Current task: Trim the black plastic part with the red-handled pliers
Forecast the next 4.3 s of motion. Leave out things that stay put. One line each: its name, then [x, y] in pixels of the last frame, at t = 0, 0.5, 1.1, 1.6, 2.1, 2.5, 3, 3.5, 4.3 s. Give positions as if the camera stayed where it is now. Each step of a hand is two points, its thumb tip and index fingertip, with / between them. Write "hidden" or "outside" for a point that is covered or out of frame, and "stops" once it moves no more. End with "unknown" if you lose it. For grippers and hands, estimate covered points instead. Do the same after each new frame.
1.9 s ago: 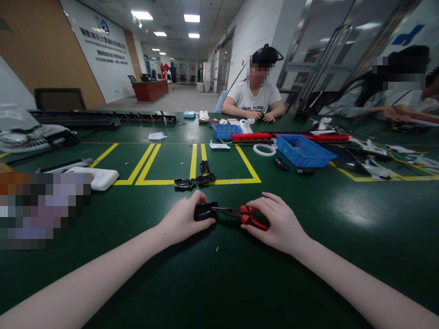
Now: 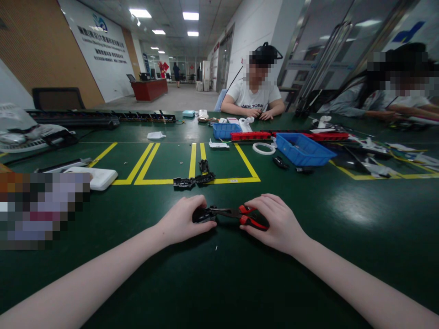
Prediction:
left hand: [216, 223]/[205, 214] [214, 221]/[207, 208] [212, 219]/[207, 205] [212, 221]/[209, 206] [206, 202]/[206, 209] [206, 206]/[207, 210] [206, 209]/[203, 212] [205, 201]/[202, 208] [205, 210]/[204, 213]

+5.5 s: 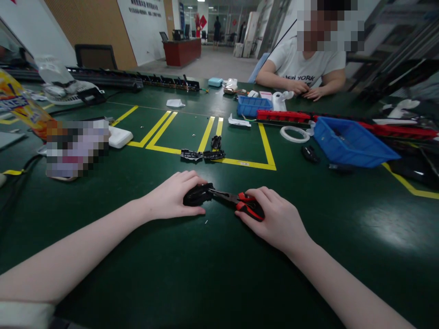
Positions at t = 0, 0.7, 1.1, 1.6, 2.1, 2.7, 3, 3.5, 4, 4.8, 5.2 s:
red-handled pliers: [240, 202] [239, 199] [241, 199] [242, 200] [245, 200] [244, 201] [243, 202] [245, 202] [254, 203] [257, 188] [257, 185]
black plastic part: [198, 195] [197, 190] [200, 190] [203, 195] [206, 195] [205, 199] [205, 199] [205, 200] [212, 211] [217, 211] [220, 193]
left hand: [204, 207]/[208, 185] [203, 200]/[207, 186] [203, 199]/[210, 185] [202, 201]/[210, 189] [209, 202]/[217, 187] [211, 207]/[216, 193] [211, 207]/[217, 193] [212, 207]/[217, 194] [214, 222]/[222, 205] [224, 231]/[224, 206] [227, 206]/[231, 188]
right hand: [239, 210]/[244, 194] [239, 207]/[244, 190] [243, 205]/[247, 190] [242, 209]/[245, 193] [247, 207]/[249, 191] [246, 210]/[246, 189] [246, 212]/[247, 192] [246, 212]/[244, 188] [259, 204]/[250, 190] [260, 187]/[252, 181] [258, 185]/[252, 177]

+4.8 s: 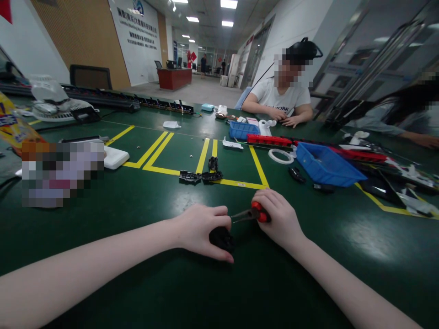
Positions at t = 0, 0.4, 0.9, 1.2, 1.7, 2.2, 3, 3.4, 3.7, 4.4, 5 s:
red-handled pliers: [257, 212] [256, 209] [251, 213] [251, 211] [251, 211] [246, 218] stops
black plastic part: [221, 239] [222, 219] [220, 216] [220, 215] [218, 222] [219, 225] [218, 222] [218, 222] [218, 221] stops
left hand: [230, 261]/[226, 232] [230, 232]/[233, 212] [227, 231]/[237, 214] [228, 229]/[235, 195] [225, 235]/[234, 211] [229, 242]/[228, 216] [227, 237]/[233, 211] [227, 236]/[235, 207] [230, 233]/[235, 207] [226, 231]/[232, 209] [223, 235]/[237, 198]
right hand: [259, 210]/[251, 205] [257, 208]/[251, 201] [254, 212]/[247, 204] [254, 211]/[247, 203] [253, 212]/[249, 205] [248, 218]/[246, 212] stops

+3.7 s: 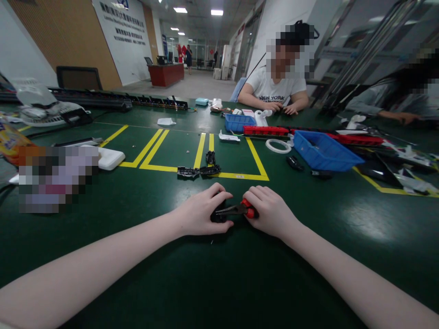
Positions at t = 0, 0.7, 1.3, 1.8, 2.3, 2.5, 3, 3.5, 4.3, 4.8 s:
red-handled pliers: [246, 209] [244, 209] [245, 207] [247, 207] [248, 206] [247, 206] [250, 203] stops
black plastic part: [219, 213] [218, 212] [217, 210] [216, 206] stops
left hand: [231, 224]/[235, 198] [227, 222]/[232, 201] [224, 226]/[236, 189] [225, 219]/[222, 200] [224, 220]/[226, 205] [227, 224]/[225, 205] [226, 217]/[233, 203] [225, 216]/[232, 202] [221, 220]/[232, 200] [221, 218]/[231, 202]

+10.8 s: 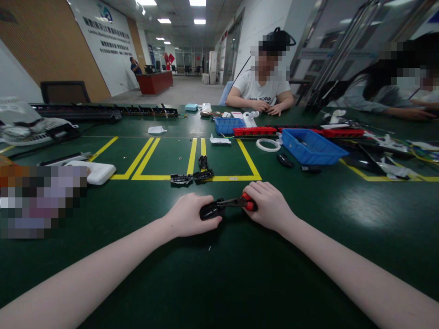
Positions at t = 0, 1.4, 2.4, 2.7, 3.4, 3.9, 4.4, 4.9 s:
left hand: [221, 218]/[208, 215] [221, 216]/[218, 204] [219, 215]/[218, 201] [221, 216]/[218, 203] stops

